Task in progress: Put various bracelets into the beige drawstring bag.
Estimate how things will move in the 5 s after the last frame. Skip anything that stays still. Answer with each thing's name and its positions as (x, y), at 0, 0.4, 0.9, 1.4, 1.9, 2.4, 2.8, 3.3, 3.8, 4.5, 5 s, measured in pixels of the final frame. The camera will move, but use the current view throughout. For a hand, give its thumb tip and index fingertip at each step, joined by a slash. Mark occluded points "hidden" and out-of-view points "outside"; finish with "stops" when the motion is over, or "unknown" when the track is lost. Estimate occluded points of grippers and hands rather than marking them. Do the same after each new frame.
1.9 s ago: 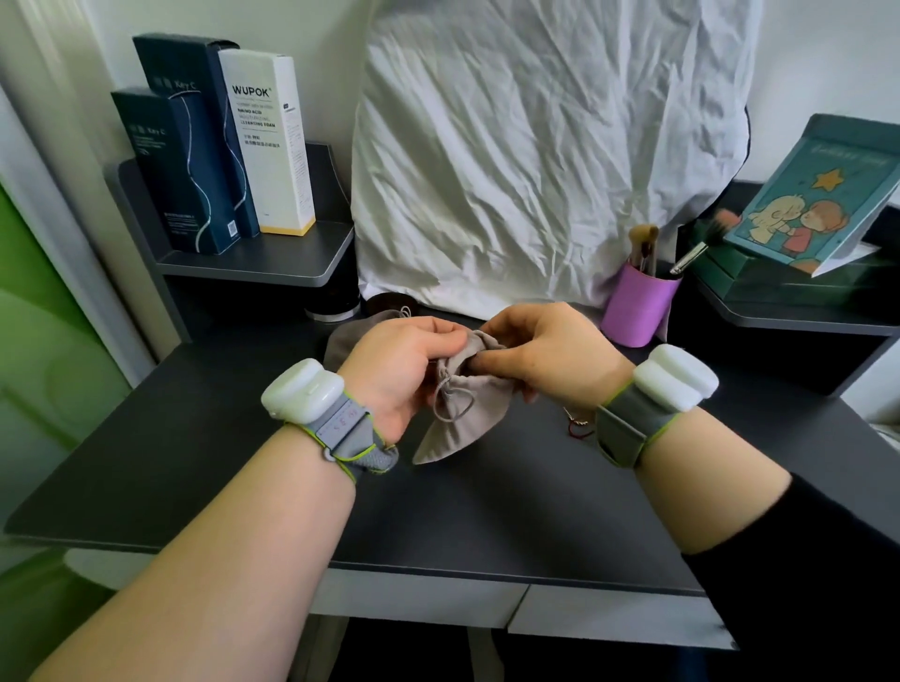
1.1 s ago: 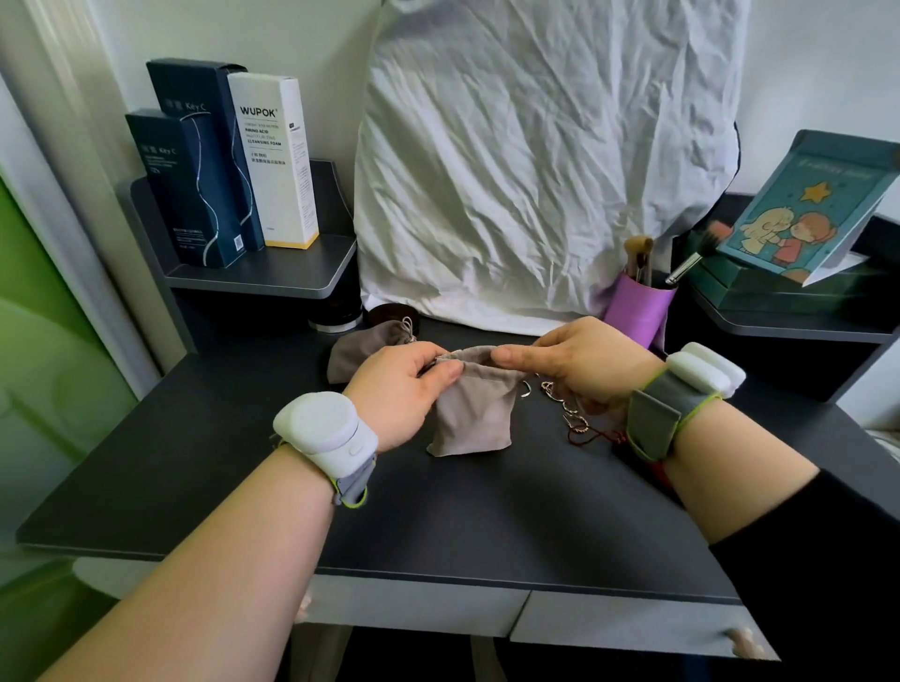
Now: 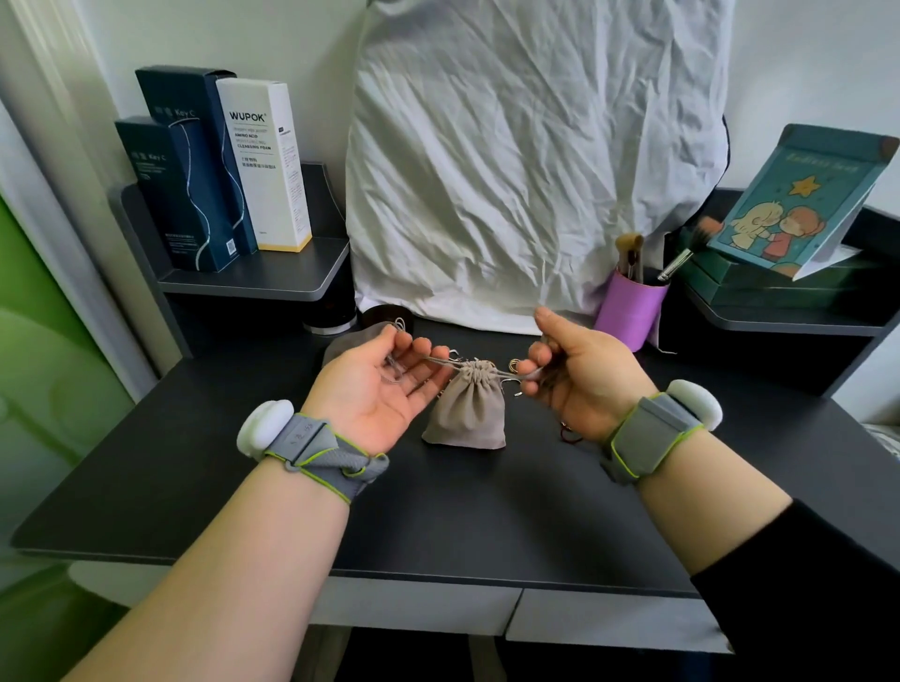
beige drawstring bag: (468, 409) (474, 439) (485, 457) (484, 448) (478, 445) (492, 448) (489, 451) (479, 447) (474, 445) (480, 445) (422, 438)
left hand: (396, 324)/(407, 340) (464, 336)/(481, 365) (502, 394)/(500, 406) (481, 373)/(484, 385) (490, 412)/(479, 400) (486, 405)/(478, 408) (475, 405)/(471, 410) (481, 414)/(474, 403) (469, 443)/(457, 431) (480, 469)/(476, 433) (424, 461)/(416, 442)
right hand: (533, 310)/(550, 343) (501, 309)/(532, 347) (478, 349)/(479, 373) (513, 374)/(509, 362) (537, 417)/(526, 412) (503, 389)/(492, 396) (493, 412)/(483, 408) (500, 415)/(495, 412) (504, 405)/(505, 405) (496, 413)/(493, 406) (475, 411)/(470, 412)

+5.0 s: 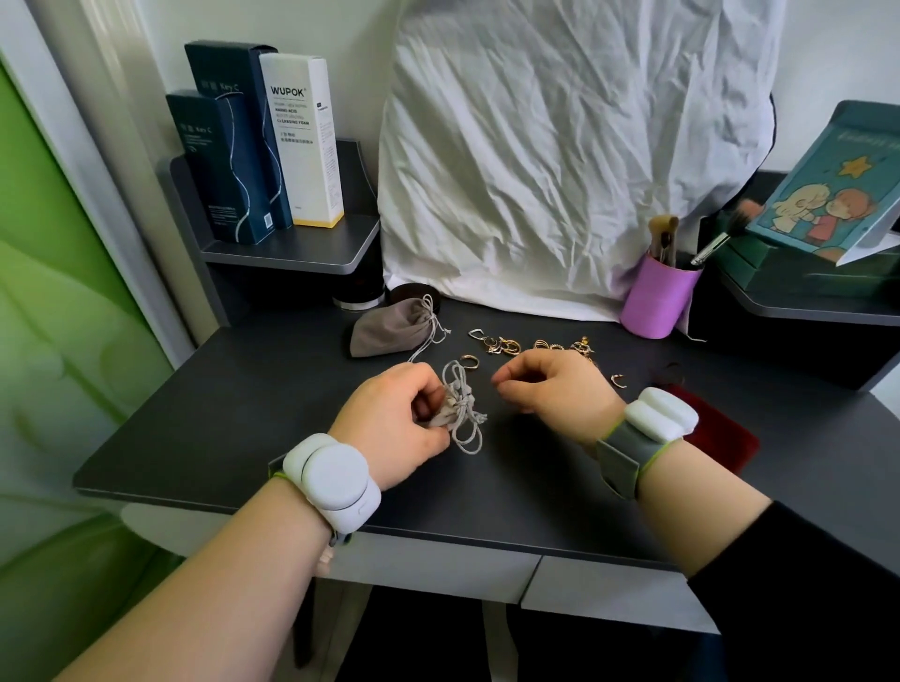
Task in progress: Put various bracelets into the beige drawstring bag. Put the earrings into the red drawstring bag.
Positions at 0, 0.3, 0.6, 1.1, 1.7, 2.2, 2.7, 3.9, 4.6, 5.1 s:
beige drawstring bag: (447, 408) (423, 388) (426, 365) (400, 370) stops
red drawstring bag: (714, 432) (714, 432) (714, 432) (714, 432) (692, 436) (691, 426) (630, 362) (527, 335) (445, 314) (480, 317)
left hand: (447, 431)/(440, 412) (408, 403)/(413, 388) (420, 383)/(418, 365) (519, 391)/(515, 352) (577, 421)/(585, 382) (590, 388)/(589, 358) (547, 365)/(570, 352) (489, 348)/(482, 346) (420, 313)/(415, 313) (463, 325)/(456, 333)
right hand: (498, 386)/(494, 386) (523, 381)/(510, 364) (580, 386)/(572, 355) (626, 399)/(599, 358) (657, 391)/(619, 363) (655, 396)/(635, 383) (607, 343)/(596, 326) (519, 354)/(514, 337) (451, 358)/(431, 358) (472, 341)/(468, 359)

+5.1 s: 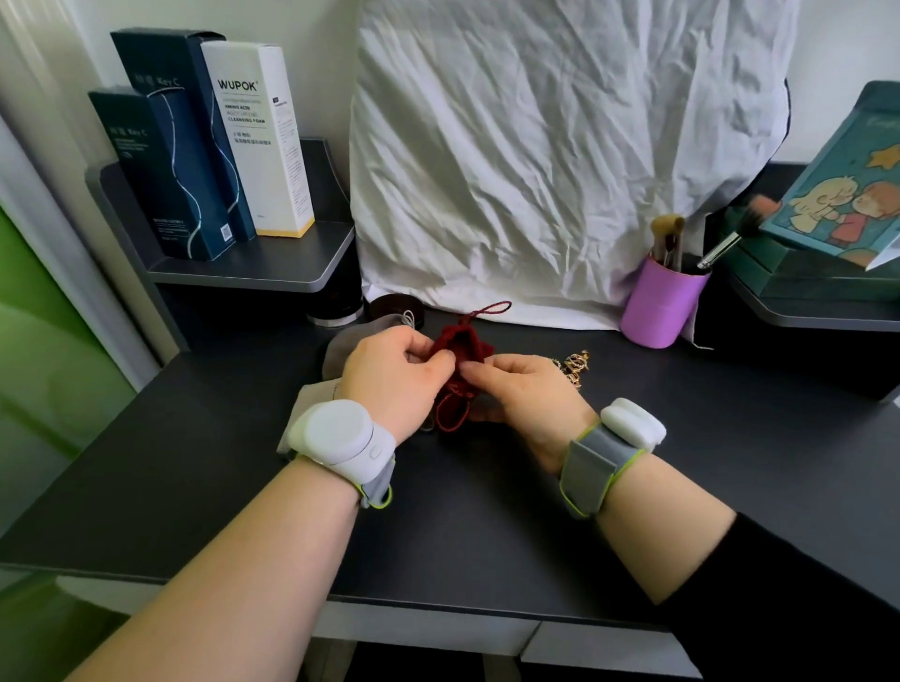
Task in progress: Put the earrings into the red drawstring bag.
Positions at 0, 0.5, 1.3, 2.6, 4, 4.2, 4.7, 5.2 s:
red drawstring bag: (460, 366) (438, 358) (501, 347) (523, 357) (512, 325) (511, 326) (528, 343) (537, 353)
bunch of gold hoop earrings: (491, 365) (485, 367) hidden (590, 354) hidden hidden hidden hidden
cluster of gold earrings: (554, 366) (554, 366) (554, 366) (554, 366) (554, 366) (552, 370) (568, 368) (556, 326)
left hand: (448, 348)/(441, 357) (411, 333)/(410, 337) (488, 322)/(480, 324) (506, 342)/(525, 335) (483, 330)/(503, 305) (482, 333)/(503, 306) (515, 342)/(528, 318) (527, 350)/(540, 325)
right hand: (459, 364)/(455, 383) (484, 351)/(471, 352) (574, 383)/(545, 387) (581, 347)/(586, 333) (555, 383)/(545, 346) (544, 379)/(538, 358) (555, 385)/(558, 369) (543, 338)/(558, 322)

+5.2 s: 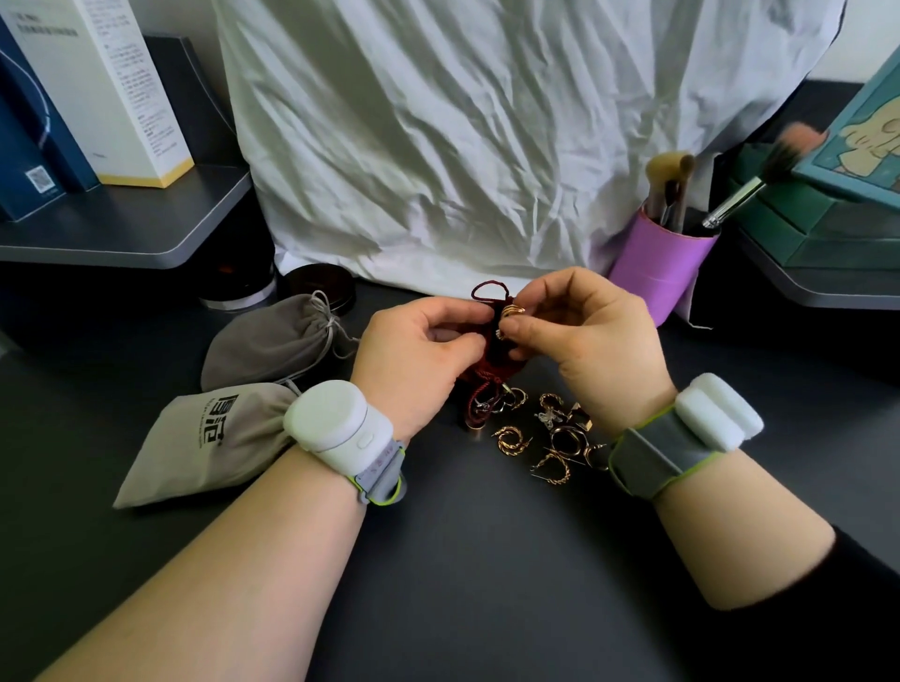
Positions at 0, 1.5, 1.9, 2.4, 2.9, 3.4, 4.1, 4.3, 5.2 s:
red drawstring bag: (492, 349) (467, 329) (469, 332) (487, 340) (485, 338) (471, 322) (482, 339) (483, 340) (491, 349)
silver angular earring: (489, 402) (489, 402) (489, 402) (489, 402) (489, 402) (485, 408) (499, 401) (486, 407) (498, 349)
left hand: (480, 342)/(495, 309) (442, 323)/(461, 296) (443, 326)/(464, 298) (462, 333)/(479, 303) (470, 332)/(484, 300) (444, 320)/(459, 286) (458, 334)/(477, 303) (460, 337)/(479, 306) (475, 341)/(491, 311)
right hand: (500, 328)/(520, 307) (490, 415)/(481, 388) (507, 415)/(508, 403) (515, 339)/(522, 323) (500, 338)/(512, 323) (479, 404)/(472, 390) (516, 404)/(509, 398) (510, 405)/(500, 393) (492, 352)/(514, 348)

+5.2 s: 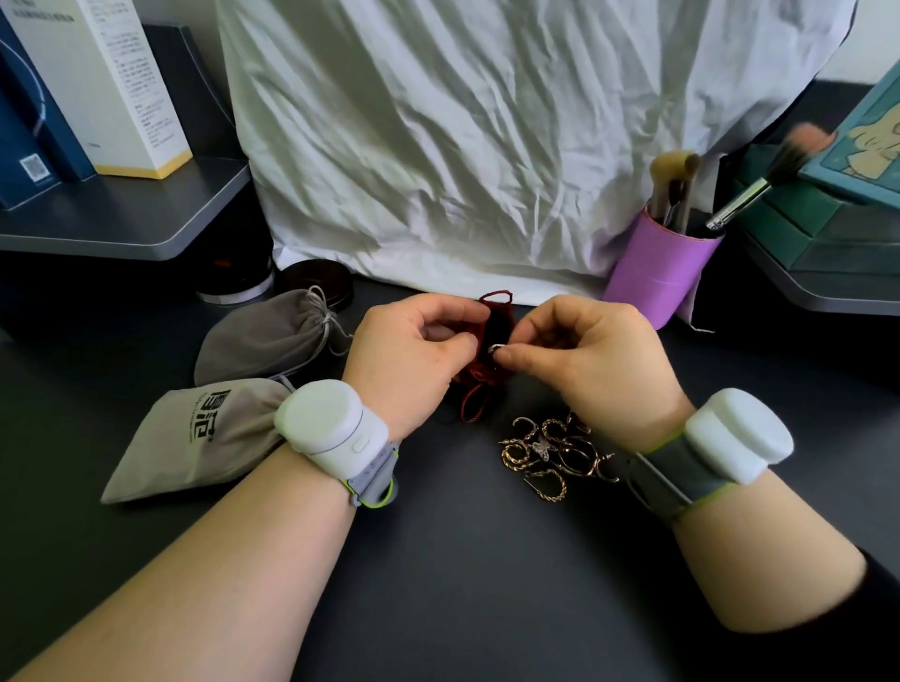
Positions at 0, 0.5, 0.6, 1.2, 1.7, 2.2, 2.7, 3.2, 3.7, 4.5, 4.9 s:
red drawstring bag: (489, 349) (491, 336) (491, 338) (492, 342) (500, 342) (498, 336) (479, 320) (480, 323) (481, 323) (487, 332) (456, 306)
beaded gold hoop earring: (546, 485) (546, 485) (546, 485) (535, 425) (532, 328) hidden hidden hidden hidden hidden hidden
twisted gold hoop earring: hidden hidden hidden (528, 407) (528, 407) (528, 407) (528, 407) (497, 400) (507, 388) hidden hidden
square gold earring: (572, 416) (572, 416) (572, 416) (572, 416) (572, 416) (572, 416) (572, 416) (572, 416) (572, 416) (572, 416) (511, 415)
left hand: (473, 340)/(490, 310) (466, 336)/(487, 302) (466, 336)/(486, 303) (466, 335)/(486, 303) (483, 342)/(499, 310) (474, 335)/(486, 303) (452, 318)/(461, 289) (454, 322)/(463, 292) (453, 323)/(462, 289) (465, 327)/(480, 292) (430, 304)/(435, 273)
right hand: (490, 352)/(512, 348) (524, 431)/(525, 380) (533, 467)/(519, 392) (528, 421)/(510, 411) (535, 323)/(533, 309) (530, 327)/(535, 300) (479, 424)/(535, 396) (481, 414)/(496, 390) (504, 380)/(507, 390) (524, 337)/(531, 332) (505, 426)/(513, 403)

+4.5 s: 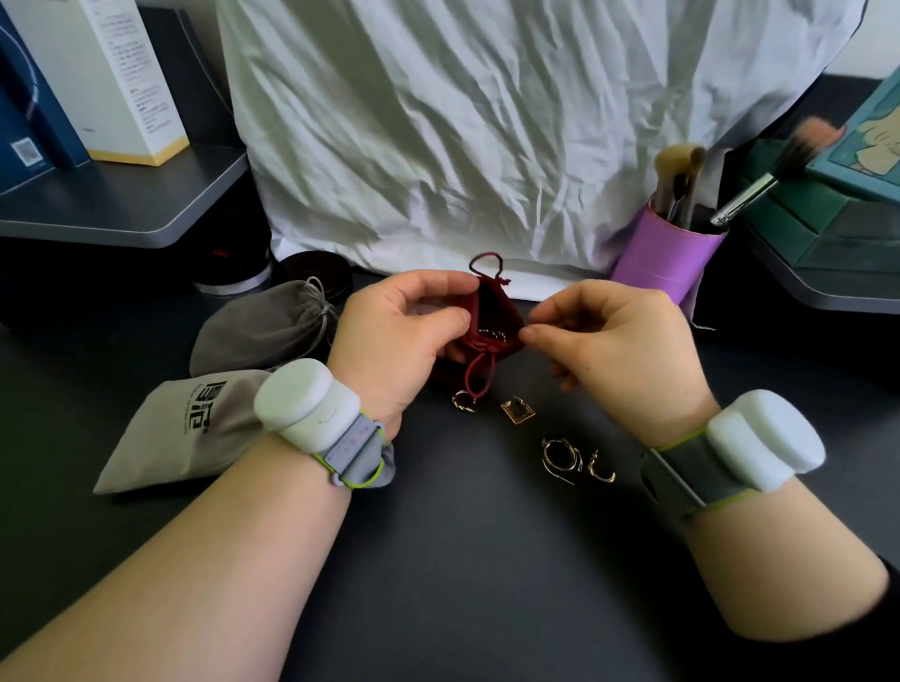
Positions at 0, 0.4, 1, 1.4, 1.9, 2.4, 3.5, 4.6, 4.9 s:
red drawstring bag: (487, 325) (455, 299) (457, 301) (459, 300) (426, 287) (466, 311) (502, 344) stops
small twisted gold hoop earring: (464, 401) (464, 401) (459, 400) (403, 448) (398, 452) (469, 372) hidden hidden hidden
double gold hoop earring: (561, 458) (561, 458) (561, 458) (561, 458) (561, 458) (561, 458) (561, 458) (547, 450) (544, 432)
left hand: (464, 320)/(479, 284) (429, 296)/(435, 265) (430, 298)/(438, 266) (430, 297)/(438, 266) (398, 278)/(404, 250) (445, 310)/(456, 277) (479, 340)/(495, 309) stops
right hand: (523, 331)/(531, 326) (504, 421)/(511, 397) (452, 404)/(449, 388) (452, 409)/(459, 397) (392, 453)/(379, 434) (461, 391)/(483, 374) (590, 487)/(572, 450) (536, 471)/(541, 434) (538, 449)/(544, 420)

